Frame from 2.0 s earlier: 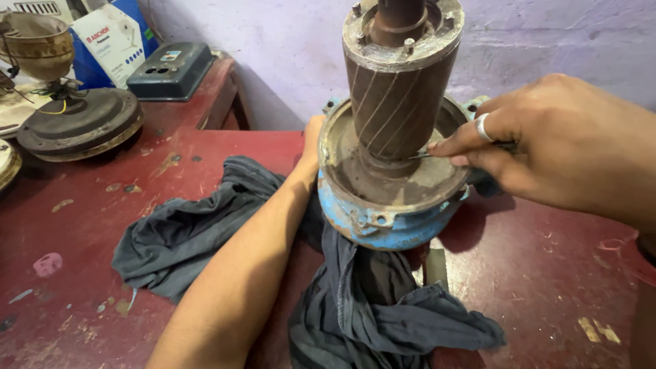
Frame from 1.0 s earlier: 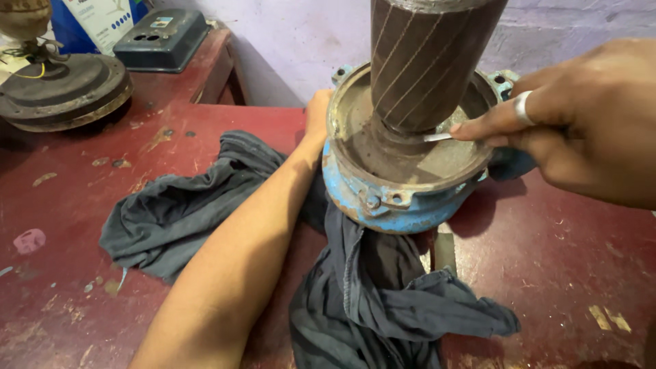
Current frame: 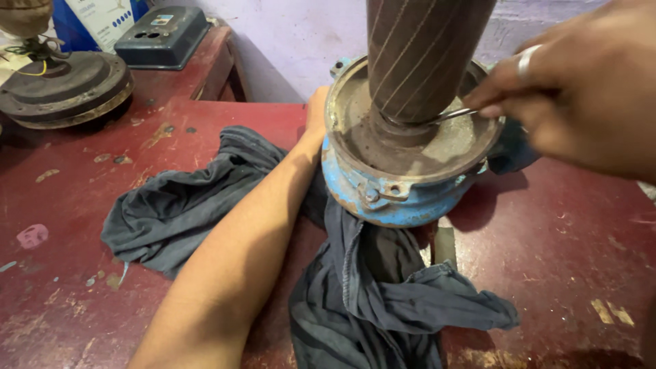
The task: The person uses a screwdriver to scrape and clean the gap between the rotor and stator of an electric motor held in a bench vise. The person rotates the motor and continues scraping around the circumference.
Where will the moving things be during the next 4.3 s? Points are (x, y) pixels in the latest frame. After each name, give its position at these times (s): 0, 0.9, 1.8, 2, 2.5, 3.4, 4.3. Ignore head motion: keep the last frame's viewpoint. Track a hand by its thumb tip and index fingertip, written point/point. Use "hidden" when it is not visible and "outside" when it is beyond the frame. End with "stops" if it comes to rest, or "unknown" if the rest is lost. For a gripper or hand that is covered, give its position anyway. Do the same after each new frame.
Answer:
green-handled screwdriver: (459, 113) (437, 133) (426, 127) (416, 124) (442, 125) (418, 128) (413, 128)
left hand: (348, 93)/(344, 96) (336, 63)/(339, 77) (406, 8)/(418, 16) (406, 10)/(415, 21) (407, 11)/(417, 20) (405, 12)/(417, 14) (400, 12)/(408, 22)
right hand: (492, 110)/(470, 106) (482, 131)/(453, 125) (498, 143)/(447, 130) (489, 135)/(445, 129) (505, 134)/(466, 125) (498, 141)/(450, 130) (497, 149)/(451, 134)

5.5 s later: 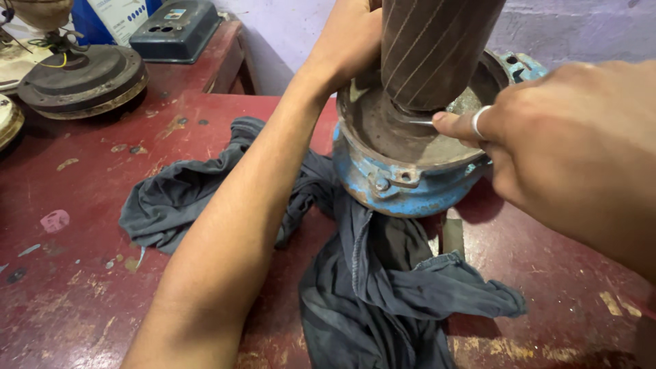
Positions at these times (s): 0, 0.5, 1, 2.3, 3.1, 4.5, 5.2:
green-handled screwdriver: (424, 122) (419, 120) (415, 117) (440, 112) (479, 104) (449, 113) (431, 116)
left hand: outside/(409, 14) (409, 1)/(419, 10) (411, 3)/(422, 8) outside/(415, 13) (417, 3)/outside (411, 4)/(421, 2) (413, 5)/(422, 1)
right hand: (495, 154)/(452, 134) (484, 162)/(461, 140) (484, 163)/(442, 125) (494, 124)/(460, 105) (504, 112)/(484, 101) (491, 128)/(473, 115) (504, 136)/(466, 119)

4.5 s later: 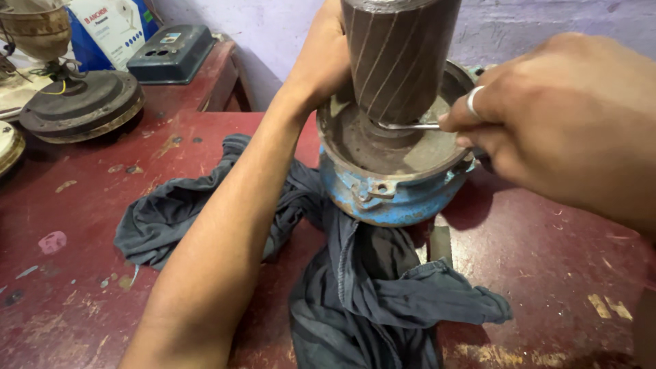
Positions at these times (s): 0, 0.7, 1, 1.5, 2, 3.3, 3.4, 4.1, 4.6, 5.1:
green-handled screwdriver: (426, 126) (411, 129) (411, 129) (412, 127) (408, 127) (486, 132) (492, 144) (523, 103) hidden hidden
right hand: (466, 138)/(449, 127) (481, 145)/(445, 130) (468, 150)/(445, 138) (471, 150)/(440, 132) (464, 192)/(456, 158) (487, 156)/(457, 131) (516, 171)/(459, 134) (537, 124)/(531, 89) unknown

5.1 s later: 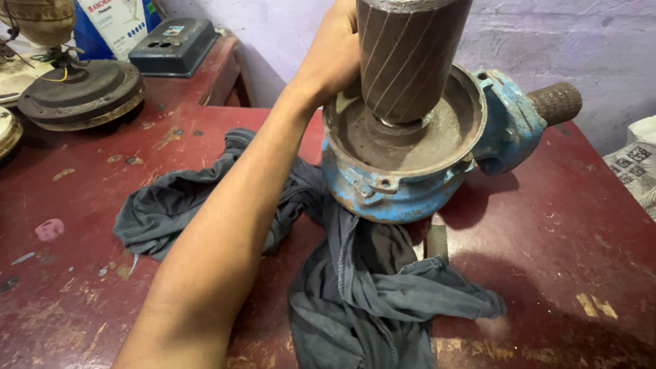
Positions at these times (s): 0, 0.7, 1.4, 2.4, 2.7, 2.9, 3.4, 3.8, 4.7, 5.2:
green-handled screwdriver: hidden hidden (496, 83) (522, 129) (512, 132) (499, 135) (517, 137) (523, 135) (491, 148) (497, 149)
left hand: (398, 26)/(404, 28) (397, 25)/(406, 26) (402, 26)/(407, 34) (389, 30)/(396, 34) (387, 31)/(390, 34) (383, 29)/(389, 33) (383, 33)/(384, 33) (381, 40)/(378, 35) (375, 40)/(371, 43) (375, 46)/(370, 47)

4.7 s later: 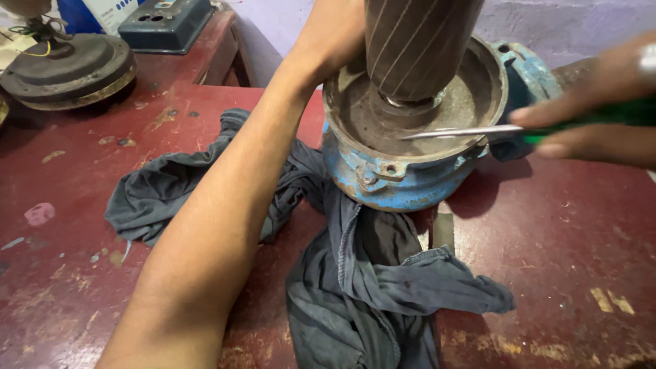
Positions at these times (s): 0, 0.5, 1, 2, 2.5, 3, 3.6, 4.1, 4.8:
green-handled screwdriver: (507, 129) (518, 129) (591, 91) (500, 15) hidden hidden hidden hidden outside
left hand: (385, 4)/(380, 8) (384, 12)/(379, 14) outside outside outside/(389, 10) outside/(378, 12) outside/(385, 4) outside/(383, 2) outside
right hand: (562, 143)/(539, 116) (521, 154)/(495, 123) (578, 57)/(567, 46) outside (483, 14)/(470, 46) (461, 17)/(459, 36) (461, 17)/(454, 31) (461, 19)/(456, 29) outside

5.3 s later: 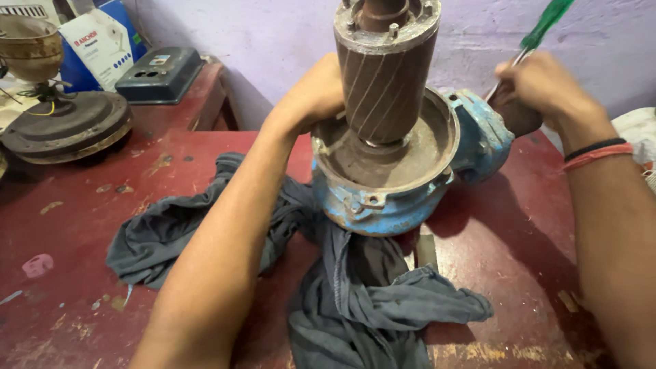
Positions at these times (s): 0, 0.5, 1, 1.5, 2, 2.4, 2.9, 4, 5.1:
green-handled screwdriver: (527, 47) (572, 83) outside (650, 198) (588, 125) (530, 57) (537, 94) (563, 137) (524, 223)
blue pump housing with motor rotor: (386, 138) (388, 148) (409, 168) (384, 180) (404, 209) (391, 214) (399, 217) (390, 202) (400, 210)
left hand: (377, 84)/(376, 80) (378, 80)/(374, 64) (372, 108)/(388, 108) (354, 122)/(360, 117) (364, 163)/(376, 154) (368, 169)/(385, 164) (368, 171)/(385, 170) (352, 138)/(374, 141) (392, 151)/(398, 120)
right hand: (499, 67)/(495, 84) (536, 104)/(542, 122) (644, 185)/(621, 202) (602, 218)/(599, 226) unknown

